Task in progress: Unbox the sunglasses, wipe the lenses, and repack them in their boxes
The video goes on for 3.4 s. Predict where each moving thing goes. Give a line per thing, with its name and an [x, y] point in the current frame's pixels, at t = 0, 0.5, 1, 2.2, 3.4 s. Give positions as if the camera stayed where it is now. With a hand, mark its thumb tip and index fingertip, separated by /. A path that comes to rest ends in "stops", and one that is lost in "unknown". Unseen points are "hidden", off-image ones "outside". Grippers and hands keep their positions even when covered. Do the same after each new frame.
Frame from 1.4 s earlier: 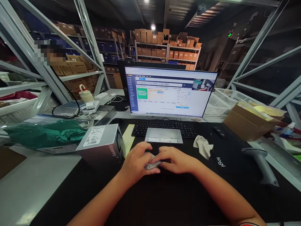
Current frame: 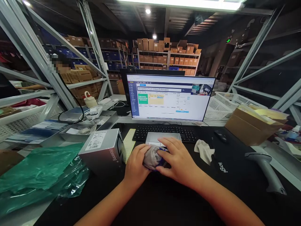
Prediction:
gray cloth sunglasses pouch: [152, 158] [151, 157] [149, 157] [161, 149] [176, 148]
left hand: [151, 159]/[151, 148] [149, 159]/[148, 149] [149, 157]/[145, 148] [143, 150]/[141, 153] [173, 154]/[171, 150]
right hand: [160, 166]/[157, 154] [163, 156]/[159, 160] [165, 155]/[162, 156] [186, 140]/[185, 138] [186, 140]/[183, 129]

